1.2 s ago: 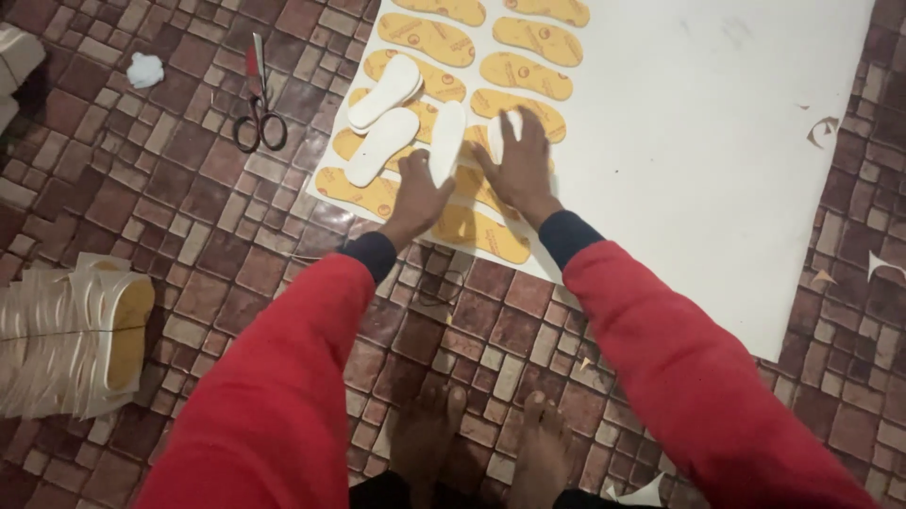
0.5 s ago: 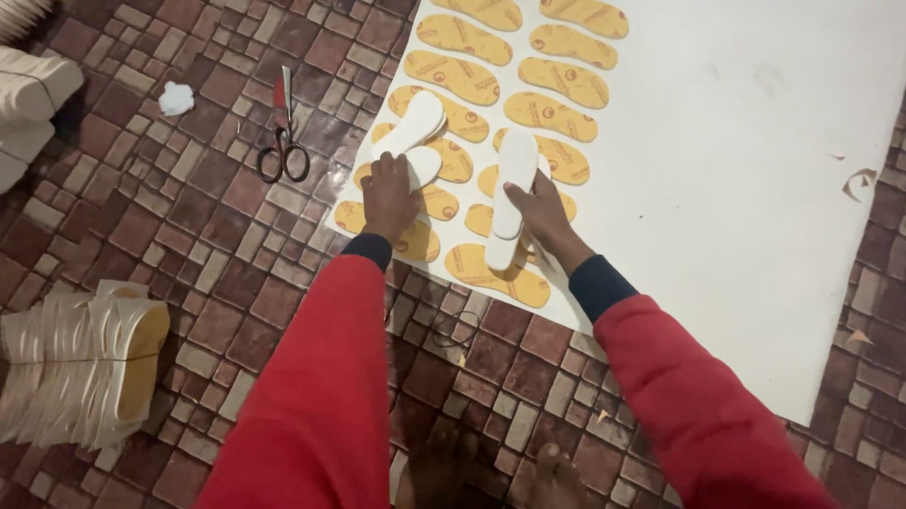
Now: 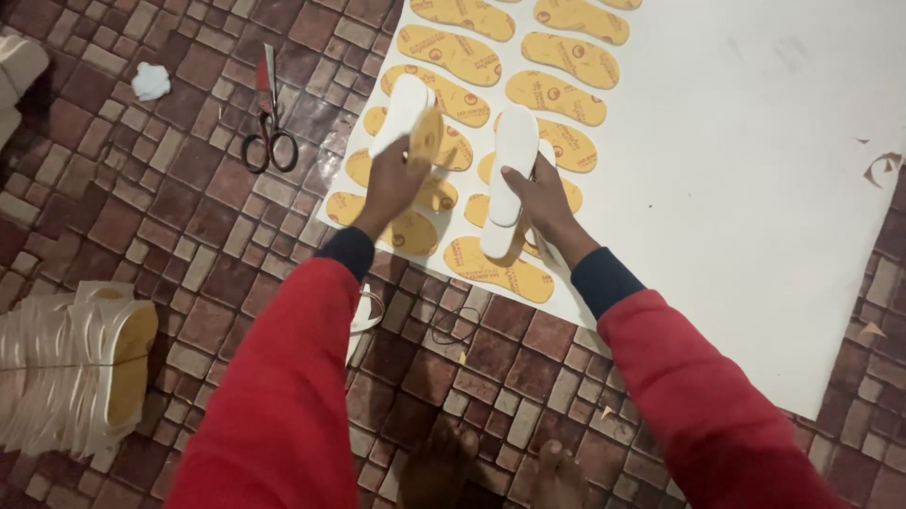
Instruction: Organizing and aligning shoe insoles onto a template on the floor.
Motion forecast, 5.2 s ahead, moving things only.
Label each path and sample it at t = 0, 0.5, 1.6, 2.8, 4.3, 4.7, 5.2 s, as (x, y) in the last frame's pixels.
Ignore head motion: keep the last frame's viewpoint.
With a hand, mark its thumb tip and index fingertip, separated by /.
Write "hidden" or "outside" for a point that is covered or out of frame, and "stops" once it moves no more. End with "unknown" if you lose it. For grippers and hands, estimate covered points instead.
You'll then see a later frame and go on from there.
small stack of white insoles: (401, 113) (401, 113) (504, 134) (644, 238) (668, 263) (658, 244) (615, 232)
white insole with yellow backing: (423, 141) (394, 105) (509, 131) (665, 251) (631, 262) (642, 259) (625, 244)
bunch of white insoles: (510, 177) (523, 180) (588, 199) (761, 328) stops
left hand: (428, 162)/(422, 141) (384, 94)/(386, 81) (516, 166)/(476, 128) (658, 276)/(623, 231) (624, 218)/(618, 213) (635, 216)/(610, 198) (616, 203)/(578, 200)
right hand: (500, 168)/(512, 149) (518, 170)/(520, 159) (584, 185)/(603, 164) (671, 241)/(652, 237) (713, 246)/(701, 225) (704, 220)/(691, 208) (639, 213)/(648, 196)

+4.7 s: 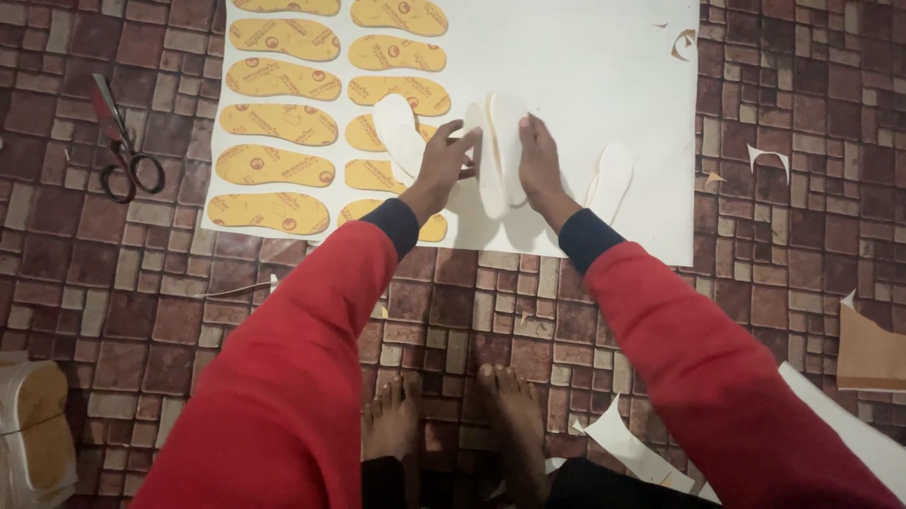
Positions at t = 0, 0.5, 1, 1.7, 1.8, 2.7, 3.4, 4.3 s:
small stack of white insoles: (510, 148) (472, 150) (331, 150) (348, 149) (356, 150) (487, 163) (482, 171) (439, 122)
white insole with yellow backing: (487, 158) (468, 150) (328, 150) (346, 149) (354, 151) (484, 163) (479, 171) (436, 121)
pile of white insoles: (401, 137) (401, 137) (401, 134) (402, 127) (423, 133) (621, 163) (654, 180) (656, 201)
left hand: (478, 128)/(461, 123) (459, 122)/(436, 134) (316, 129)/(313, 144) (328, 123)/(325, 138) (339, 122)/(334, 139) (492, 156)/(472, 143) (484, 166)/(467, 153) (458, 124)/(433, 120)
right hand: (525, 110)/(524, 108) (469, 119)/(482, 107) (390, 166)/(404, 109) (391, 150)/(405, 103) (415, 137)/(419, 101) (604, 178)/(639, 143) (628, 203)/(666, 172) (467, 158)/(464, 152)

